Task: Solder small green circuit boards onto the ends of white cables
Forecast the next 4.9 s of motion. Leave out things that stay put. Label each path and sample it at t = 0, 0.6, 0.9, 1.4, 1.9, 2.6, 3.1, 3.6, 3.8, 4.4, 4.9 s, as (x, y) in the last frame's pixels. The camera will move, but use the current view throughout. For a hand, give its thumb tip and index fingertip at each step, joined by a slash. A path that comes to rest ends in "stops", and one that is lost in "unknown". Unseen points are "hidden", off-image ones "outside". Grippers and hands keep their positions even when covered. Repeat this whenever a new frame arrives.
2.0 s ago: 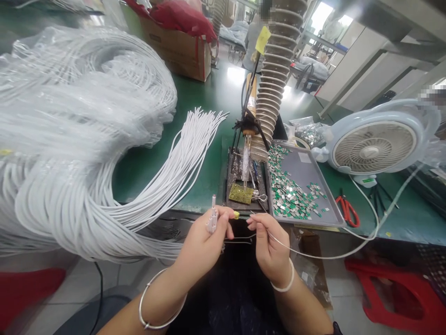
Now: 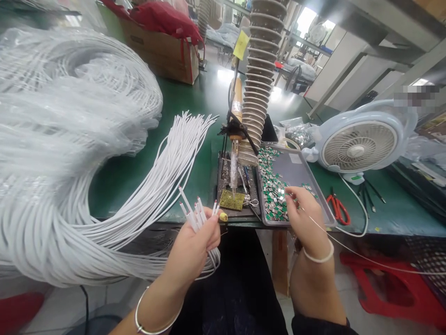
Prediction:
bunch of white cables: (198, 216) (199, 214) (215, 235) (229, 254) (241, 254) (214, 237) (214, 236) (218, 226) (215, 226) stops
solder wire: (354, 252) (346, 255) (349, 268) (356, 283) (356, 278) (327, 238) (321, 230) (324, 236) (326, 247) (331, 264) (331, 266)
small green circuit board: hidden hidden (278, 207) (280, 223) (279, 223) (241, 230) (241, 231) (240, 234) (240, 227) (239, 220) (239, 220)
left hand: (223, 214)/(219, 220) (223, 210)/(217, 218) (233, 233)/(232, 241) (239, 256)/(238, 250) (248, 263)/(246, 264) (239, 245)/(237, 255) (239, 243)/(233, 259) (240, 230)/(237, 238) (237, 224)/(236, 231) (235, 222)/(234, 231) (234, 223)/(232, 231)
right hand: (287, 197)/(282, 192) (284, 194)/(279, 195) (283, 209)/(278, 210) (284, 225)/(279, 225) (285, 225)/(281, 226) (244, 224)/(239, 226) (242, 221)/(239, 226) (240, 225)/(242, 234) (243, 220)/(240, 225) (243, 215)/(241, 221) (243, 217)/(240, 226)

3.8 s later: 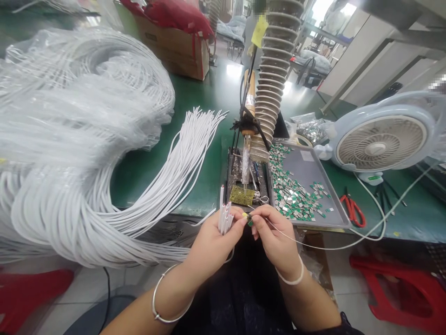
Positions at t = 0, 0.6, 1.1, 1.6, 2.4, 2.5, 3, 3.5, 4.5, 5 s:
bunch of white cables: (225, 220) (224, 216) (223, 219) (224, 220) (218, 212) (218, 211) (219, 210) (220, 208) (219, 196) (220, 196)
solder wire: (341, 248) (346, 266) (346, 268) (347, 270) (337, 296) (338, 282) (339, 272) stops
small green circuit board: (250, 222) (249, 215) (249, 216) (249, 216) (245, 209) (244, 208) (246, 207) (247, 207) (247, 196) (247, 196)
left hand: (247, 219)/(246, 226) (246, 217)/(244, 226) (244, 218)/(242, 225) (246, 220)/(241, 229) (239, 210)/(236, 214) (240, 209)/(237, 211) (242, 208)/(239, 209) (245, 209)/(236, 218) (246, 198)/(238, 206) (246, 197)/(239, 204)
right hand: (253, 216)/(250, 221) (253, 211)/(251, 216) (253, 213)/(250, 221) (254, 213)/(251, 221) (265, 229)/(265, 213) (261, 229)/(257, 217) (259, 226)/(250, 218) (260, 225)/(252, 217) (257, 215)/(249, 205) (257, 215)/(249, 205)

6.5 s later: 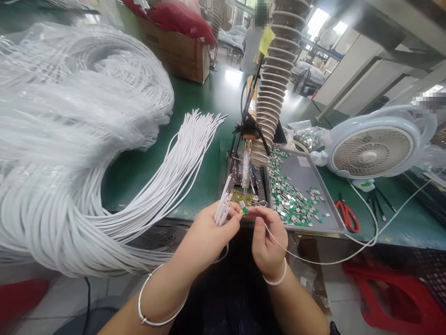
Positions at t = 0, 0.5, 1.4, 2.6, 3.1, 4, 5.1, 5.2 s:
bunch of white cables: (223, 208) (223, 199) (222, 195) (202, 213) (204, 211) (211, 218) (224, 212) (223, 212)
solder wire: (338, 262) (339, 255) (342, 256) (335, 262) (352, 296) (358, 252) (346, 273) (346, 274)
small green circuit board: (244, 209) (244, 201) (244, 197) hidden hidden hidden hidden hidden
left hand: (242, 214)/(237, 222) (241, 206)/(238, 212) (242, 202)/(237, 209) (228, 208)/(222, 213) (224, 208)/(226, 217) (234, 219)/(234, 223) (244, 214)/(239, 236) (245, 214)/(240, 234)
right hand: (258, 220)/(252, 210) (258, 218)/(250, 210) (257, 214)/(249, 206) (225, 249)/(219, 249) (257, 240)/(248, 239) (280, 200)/(274, 198) (256, 216)/(254, 212) (255, 216)/(253, 213)

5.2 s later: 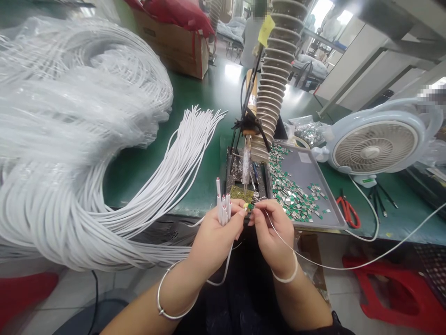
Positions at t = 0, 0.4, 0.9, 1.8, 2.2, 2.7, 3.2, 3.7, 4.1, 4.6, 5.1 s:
bunch of white cables: (224, 208) (222, 210) (221, 202) (219, 196) (219, 197) (217, 204) (222, 204) (222, 193) (221, 191) (220, 192) (226, 223)
solder wire: (345, 268) (345, 266) (346, 293) (334, 250) (339, 258) (344, 263) (342, 260) (329, 241) (334, 245) (334, 245) (339, 248)
small green circuit board: (250, 207) (249, 209) (248, 202) (249, 196) (249, 196) (247, 205) (244, 204) (245, 196) (245, 194) (244, 194) (247, 223)
left hand: (245, 210)/(240, 229) (245, 212)/(243, 224) (245, 208)/(237, 218) (243, 200)/(236, 211) (244, 201)/(236, 212) (242, 207)/(237, 214) (242, 209)/(239, 219) (242, 200)/(239, 209) (242, 198)/(239, 208) (243, 198)/(239, 207) (247, 225)/(242, 243)
right hand: (255, 212)/(253, 209) (255, 212)/(251, 211) (264, 220)/(261, 207) (257, 212)/(248, 204) (255, 214)/(248, 204) (256, 212)/(248, 204) (255, 214)/(247, 204) (257, 211)/(248, 205) (256, 210)/(248, 204) (254, 210)/(246, 204) (253, 225)/(243, 219)

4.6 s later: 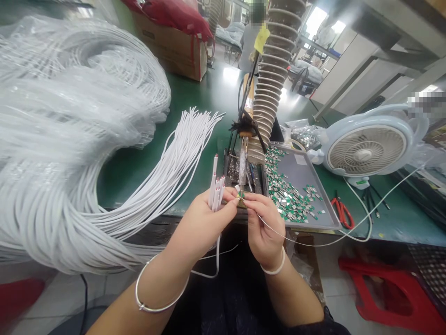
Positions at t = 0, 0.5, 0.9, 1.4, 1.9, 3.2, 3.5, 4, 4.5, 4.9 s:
bunch of white cables: (217, 193) (222, 224) (215, 224) (221, 213) (214, 214) (217, 212) (216, 205) (219, 200) stops
solder wire: (328, 244) (332, 248) (363, 267) (353, 231) (350, 254) (331, 252) (336, 305) (331, 256) (327, 253) (328, 251)
small green circuit board: (240, 195) (243, 224) hidden hidden hidden hidden hidden hidden hidden hidden
small green circuit board: hidden hidden hidden hidden (266, 206) (243, 209) (242, 205) (244, 200) (245, 197) (245, 197)
left hand: (239, 199)/(236, 208) (244, 226)/(238, 244) (236, 225)/(227, 245) (234, 224)/(236, 221) (237, 215)/(233, 221) (237, 214)/(234, 220) (237, 208)/(232, 212) (238, 202)/(237, 200) (240, 201)/(240, 197) (239, 202)/(240, 197)
right hand: (251, 211)/(242, 205) (250, 226)/(240, 220) (280, 212)/(270, 206) (275, 200)/(269, 199) (271, 208)/(266, 206) (249, 216)/(245, 213) (257, 224)/(259, 207) (251, 220)/(242, 210) (251, 217)/(241, 207) (249, 217)/(240, 205)

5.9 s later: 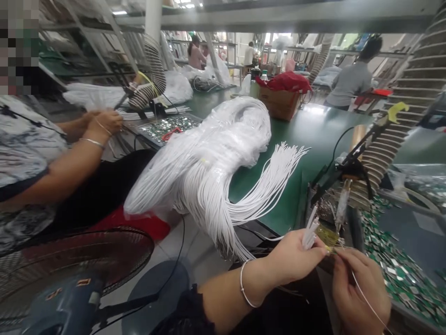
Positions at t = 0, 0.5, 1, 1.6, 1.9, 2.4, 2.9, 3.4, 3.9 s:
bunch of white cables: (310, 234) (307, 228) (308, 223) (310, 220) (310, 219) (310, 218) (308, 238) (295, 235) (306, 236)
solder wire: (369, 305) outside outside outside outside outside outside outside outside
small green circuit board: (333, 249) (331, 239) (333, 231) (331, 226) (332, 225) (333, 224) (331, 244) hidden hidden
left hand: (328, 254)/(325, 255) (326, 243)/(321, 245) (328, 234)/(323, 239) (326, 232)/(324, 236) (328, 232)/(327, 235) (331, 232)/(328, 234) (328, 247)/(324, 262) (313, 241)/(310, 254) (327, 252)/(327, 252)
right hand: (336, 258)/(334, 252) (343, 258)/(338, 245) (344, 255)/(339, 243) (344, 248)/(338, 238) (346, 248)/(339, 237) (345, 248)/(339, 237) (341, 259)/(333, 249) (385, 268)/(370, 254) (373, 252)/(368, 246)

